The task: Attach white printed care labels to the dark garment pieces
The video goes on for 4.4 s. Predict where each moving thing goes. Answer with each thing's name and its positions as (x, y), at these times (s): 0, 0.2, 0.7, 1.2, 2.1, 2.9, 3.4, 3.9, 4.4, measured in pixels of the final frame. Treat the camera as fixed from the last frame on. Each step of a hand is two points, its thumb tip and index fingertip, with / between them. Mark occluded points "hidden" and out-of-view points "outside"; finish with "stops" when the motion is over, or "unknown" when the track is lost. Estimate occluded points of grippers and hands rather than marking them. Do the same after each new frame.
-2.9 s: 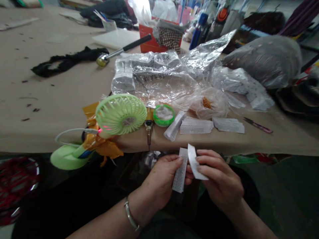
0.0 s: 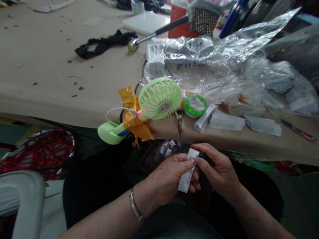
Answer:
white printed care label: (188, 171) (187, 170) (181, 168) (180, 149) (180, 144) hidden hidden hidden hidden
white printed care label: hidden hidden hidden hidden hidden hidden hidden (217, 130) (212, 159)
left hand: (200, 160)/(200, 169) (199, 160)/(200, 169) (191, 156)/(194, 163) (179, 147)/(185, 147) (176, 139)/(180, 143) (180, 151)/(184, 150) (210, 139)/(213, 144) (208, 145)/(210, 147) (222, 147)/(226, 150)
right hand: (198, 159)/(192, 149) (196, 159)/(189, 150) (189, 151)/(189, 153) (184, 145)/(183, 148) (184, 140)/(182, 143) (205, 137)/(203, 129) (215, 167)/(208, 165) (222, 138)/(218, 133) (218, 167)/(212, 168)

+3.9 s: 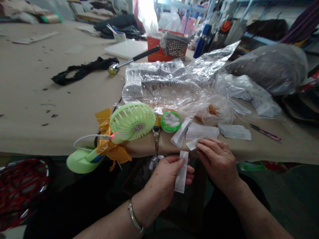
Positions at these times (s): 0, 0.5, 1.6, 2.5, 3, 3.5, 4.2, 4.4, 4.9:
white printed care label: (194, 143) (189, 175) (189, 179) hidden hidden hidden hidden hidden hidden
white printed care label: hidden hidden (221, 157) (180, 180) (183, 190) (180, 196) (176, 189) (173, 191) (163, 186)
left hand: (187, 159)/(189, 161) (196, 162)/(200, 164) (194, 165)/(199, 169) (186, 167)/(188, 171) (189, 172)/(196, 182) (193, 182)/(194, 195) (186, 175)/(188, 187) (184, 174)/(187, 185) (169, 174)/(173, 190)
right hand: (199, 150)/(195, 146) (195, 182)/(190, 185) (225, 168)/(221, 165) (186, 193)/(178, 193) (189, 174)/(189, 172) (193, 191)/(179, 169) (188, 181)/(182, 164) (185, 180)/(179, 164) (168, 169)/(170, 172)

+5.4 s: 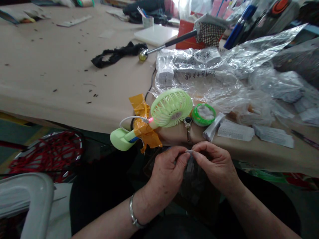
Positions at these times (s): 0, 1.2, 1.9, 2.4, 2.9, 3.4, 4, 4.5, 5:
white printed care label: hidden hidden (215, 141) (208, 165) (210, 166) hidden hidden hidden hidden
white printed care label: hidden hidden hidden hidden (232, 150) (218, 169) (211, 172) hidden hidden
white printed care label: hidden hidden hidden hidden hidden hidden (274, 143) (211, 170) (207, 170)
left hand: (187, 154)/(191, 155) (187, 154)/(192, 158) (199, 159)/(202, 162) (216, 153)/(218, 155) (221, 155)/(221, 155) (230, 157)/(228, 159) (218, 160)/(219, 161) (219, 159)/(219, 161) (216, 157)/(214, 161)
right hand: (193, 153)/(192, 156) (195, 157)/(193, 153) (220, 149)/(217, 149) (226, 152)/(229, 137) (235, 157)/(228, 156) (224, 177)/(219, 175) (267, 157)/(264, 149) (217, 184)/(210, 184) (210, 181)/(202, 182)

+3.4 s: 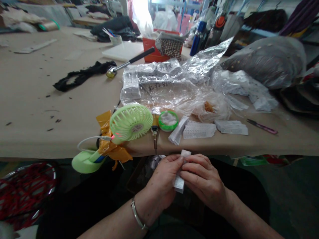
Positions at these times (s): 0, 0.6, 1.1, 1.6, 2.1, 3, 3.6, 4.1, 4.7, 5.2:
white printed care label: hidden (230, 136) (177, 174) (173, 174) (176, 181) (170, 186) (165, 185) (156, 168) (157, 164) (156, 164)
left hand: (190, 158)/(190, 159) (186, 161)/(187, 163) (184, 161)/(184, 163) (179, 161)/(178, 165) (181, 165)/(186, 170) (182, 174)/(185, 181) (174, 172)/(177, 182) (156, 166)/(160, 164) (153, 160)/(157, 162) (152, 160)/(157, 163)
right hand: (187, 178)/(181, 177) (228, 149)/(224, 142) (183, 186)/(176, 188) (177, 185)/(171, 187) (185, 167)/(184, 162) (179, 174)/(173, 165) (170, 167)/(172, 171) (159, 161)/(158, 165) (159, 157)/(158, 159) (159, 161)/(157, 160)

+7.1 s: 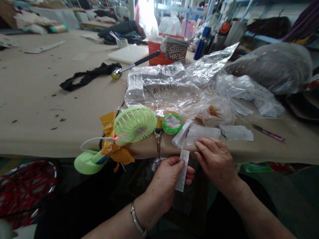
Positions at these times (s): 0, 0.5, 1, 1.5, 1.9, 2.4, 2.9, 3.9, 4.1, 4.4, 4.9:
white printed care label: hidden hidden hidden (234, 144) (186, 176) (185, 178) (187, 194) (179, 200) (174, 194) (171, 194) (163, 192)
left hand: (187, 160)/(189, 163) (197, 162)/(198, 163) (197, 163)/(198, 167) (196, 165)/(199, 169) (192, 165)/(194, 167) (190, 166)/(192, 169) (197, 180)/(201, 188) (191, 188)/(192, 200) (184, 181)/(186, 191) (183, 181)/(185, 188) (174, 179)/(174, 190)
right hand: (197, 150)/(195, 142) (194, 179)/(189, 181) (219, 161)/(221, 144) (235, 157)/(232, 155) (192, 188)/(187, 190) (193, 191)/(191, 180) (192, 172)/(195, 178) (184, 191)/(175, 175) (183, 185)/(178, 167) (180, 183)/(174, 168) (170, 173)/(171, 174)

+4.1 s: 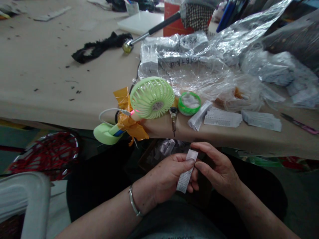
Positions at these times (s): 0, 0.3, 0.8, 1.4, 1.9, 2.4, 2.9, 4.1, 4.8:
white printed care label: (187, 171) (184, 170) (177, 168) (175, 149) (174, 143) (174, 141) hidden hidden hidden
white printed care label: hidden hidden hidden hidden hidden hidden hidden (197, 155) (207, 177)
white printed care label: hidden hidden hidden hidden hidden hidden hidden (215, 130) (208, 158)
left hand: (199, 161)/(200, 170) (198, 161)/(198, 167) (189, 157)/(188, 168) (173, 147)/(178, 146) (171, 141)/(175, 145) (170, 139)/(175, 143) (176, 149)/(181, 145) (202, 144)/(206, 146) (221, 148)/(219, 150)
right hand: (197, 164)/(192, 148) (194, 162)/(189, 147) (185, 152)/(184, 153) (177, 143)/(176, 145) (178, 139)/(177, 142) (177, 138)/(175, 141) (199, 135)/(199, 125) (220, 136)/(214, 133) (214, 166)/(210, 166)

